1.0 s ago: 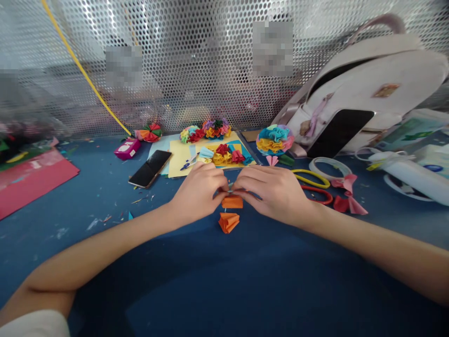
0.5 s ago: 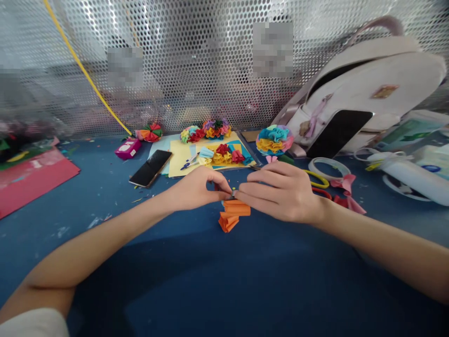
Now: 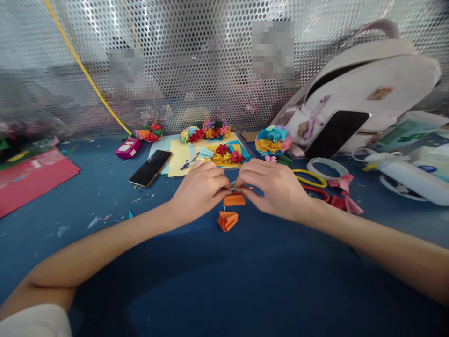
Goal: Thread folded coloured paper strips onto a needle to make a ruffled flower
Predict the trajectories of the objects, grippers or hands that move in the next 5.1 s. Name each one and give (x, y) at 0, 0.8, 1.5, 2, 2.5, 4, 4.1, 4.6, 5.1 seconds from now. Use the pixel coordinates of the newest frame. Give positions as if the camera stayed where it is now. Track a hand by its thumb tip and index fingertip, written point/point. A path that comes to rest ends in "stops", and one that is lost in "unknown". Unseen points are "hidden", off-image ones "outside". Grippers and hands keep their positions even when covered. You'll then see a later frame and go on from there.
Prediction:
orange and pale blue folded paper bunch: (234, 197) (226, 184) (223, 185) (224, 183) (230, 190) (226, 182) stops
thin metal needle: hidden (239, 170) hidden hidden hidden hidden hidden hidden (238, 196)
left hand: (229, 190)/(226, 193) (219, 180)/(224, 181) (215, 186)/(214, 187) (215, 184)/(219, 183) (222, 187)/(226, 187) (214, 190)/(229, 176) (215, 191)/(230, 176) (222, 195)/(232, 174) (223, 194)/(238, 178)
right hand: (240, 184)/(240, 191) (253, 165)/(251, 168) (237, 187)/(233, 189) (238, 196)/(221, 185) (237, 188)/(234, 179) (239, 184)/(237, 177) (239, 184)/(237, 177) (239, 186)/(237, 178) (235, 239)/(220, 234)

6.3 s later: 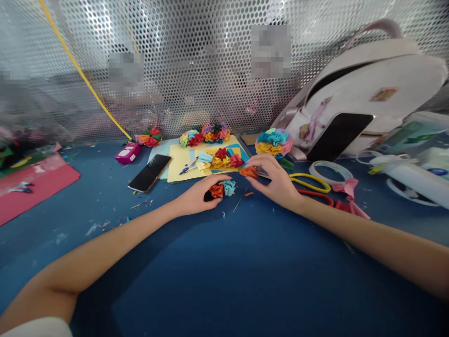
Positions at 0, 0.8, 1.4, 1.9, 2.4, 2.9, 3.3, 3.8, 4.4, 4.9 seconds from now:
orange and pale blue folded paper bunch: (223, 189) (221, 188) (217, 196) (215, 193) (215, 194) (217, 210) (218, 210) (221, 218) (219, 220) (216, 211)
orange folded paper piece: (248, 172) (237, 180) stops
teal folded paper piece: (245, 159) (245, 159) (248, 184) (234, 207) (233, 207) (238, 219) (236, 216) (233, 228) (223, 235) (217, 231)
left hand: (220, 199)/(233, 179) (219, 197)/(227, 174) (215, 191)/(225, 174) (213, 201)/(226, 177) (213, 203)/(227, 175) (214, 223)/(233, 203) (214, 200)/(217, 203) (216, 210)/(223, 215) (217, 217)/(221, 219) (214, 214)/(220, 217)
right hand: (250, 175)/(245, 168) (246, 162)/(243, 157) (255, 175)/(252, 172) (242, 192)/(236, 194) (240, 196)/(237, 196) (244, 205)/(240, 204) (249, 205)/(238, 206) (238, 215)/(236, 213) (237, 219)/(237, 221) (233, 216)/(234, 220)

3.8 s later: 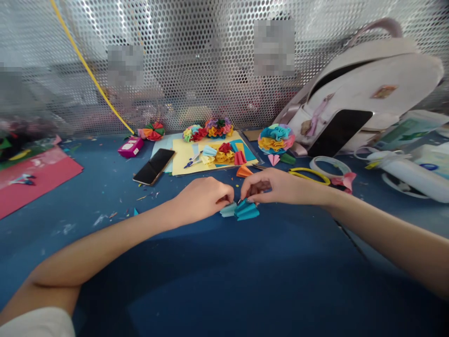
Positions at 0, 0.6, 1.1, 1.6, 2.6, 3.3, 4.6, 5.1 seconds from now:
orange and pale blue folded paper bunch: (228, 208) (226, 210) (223, 201) (223, 202) (232, 203) (233, 202) (231, 200) (228, 198)
teal folded paper piece: (247, 211) (239, 219) (231, 216) (231, 218) (233, 219) stops
left hand: (223, 200)/(230, 205) (224, 207)/(228, 208) (221, 204)/(227, 207) (226, 207)/(228, 207) (224, 208)/(232, 209) (228, 209)/(231, 209) (226, 204)/(236, 206) (237, 207)/(237, 205)
right hand: (246, 203)/(244, 202) (244, 208)/(245, 209) (240, 205)/(241, 209) (238, 204)/(240, 207) (234, 207)/(240, 206) (235, 206)/(240, 208) (234, 205)/(244, 206) (238, 206)/(246, 208)

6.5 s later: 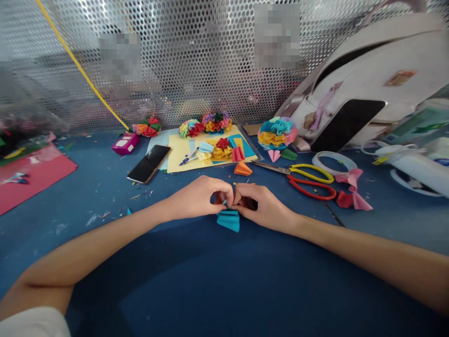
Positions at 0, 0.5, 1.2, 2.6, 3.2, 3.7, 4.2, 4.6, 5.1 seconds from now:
left hand: (221, 206)/(229, 210) (223, 204)/(232, 199) (227, 206)/(231, 196) (223, 206)/(234, 194) (221, 204)/(239, 192) (219, 203)/(237, 192) (229, 208)/(235, 196) (229, 207)/(229, 203) (230, 210)/(234, 213)
right hand: (233, 206)/(238, 208) (230, 206)/(238, 206) (230, 205)/(233, 204) (231, 204)/(233, 206) (230, 203)/(232, 205) (228, 203)/(229, 205) (227, 203)/(230, 204) (230, 199)/(232, 201) (245, 187)/(246, 190)

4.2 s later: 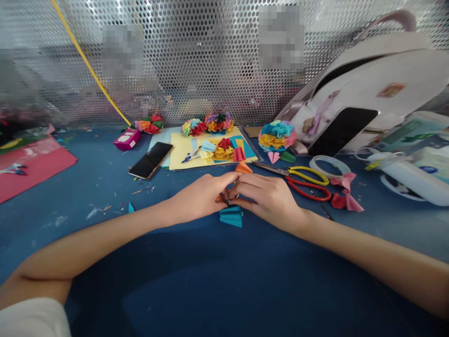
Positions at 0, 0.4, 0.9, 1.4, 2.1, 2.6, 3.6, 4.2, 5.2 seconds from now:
orange and pale blue folded paper bunch: (224, 198) (227, 196) (233, 198) (231, 197) (229, 196) (228, 197) (233, 196) stops
thin metal needle: hidden hidden (242, 194) (248, 197) (244, 200) (238, 199) (237, 200) hidden (239, 204)
left hand: (232, 204)/(238, 193) (231, 203)/(231, 199) (232, 206)/(236, 209) (232, 206)/(234, 207) (232, 206)/(236, 205) (230, 206)/(233, 204) (232, 202)/(231, 202) (229, 196)/(232, 200) (233, 205)/(228, 205)
right hand: (231, 198)/(232, 200) (233, 195)/(235, 197) (246, 185)/(247, 188) (259, 193)/(258, 198) (256, 193)/(253, 199) (250, 192)/(248, 202) (251, 191)/(250, 203) (249, 190)/(246, 198) (250, 196)/(244, 202)

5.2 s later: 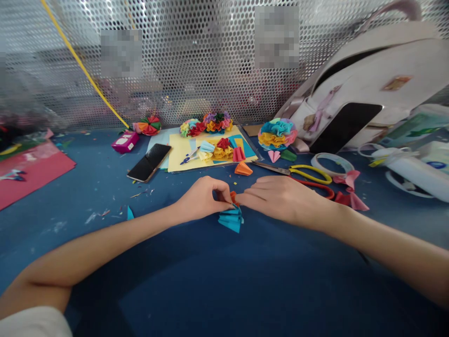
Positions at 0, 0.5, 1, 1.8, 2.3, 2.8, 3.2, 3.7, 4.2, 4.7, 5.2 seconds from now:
right hand: (250, 198)/(244, 204) (250, 198)/(246, 204) (244, 199)/(243, 206) (239, 202)/(241, 208) (241, 195)/(236, 199) (238, 207)/(243, 211) (238, 206)/(242, 211) (236, 205)/(238, 209) (239, 212)/(239, 218) (240, 203)/(240, 208) (239, 201)/(236, 204)

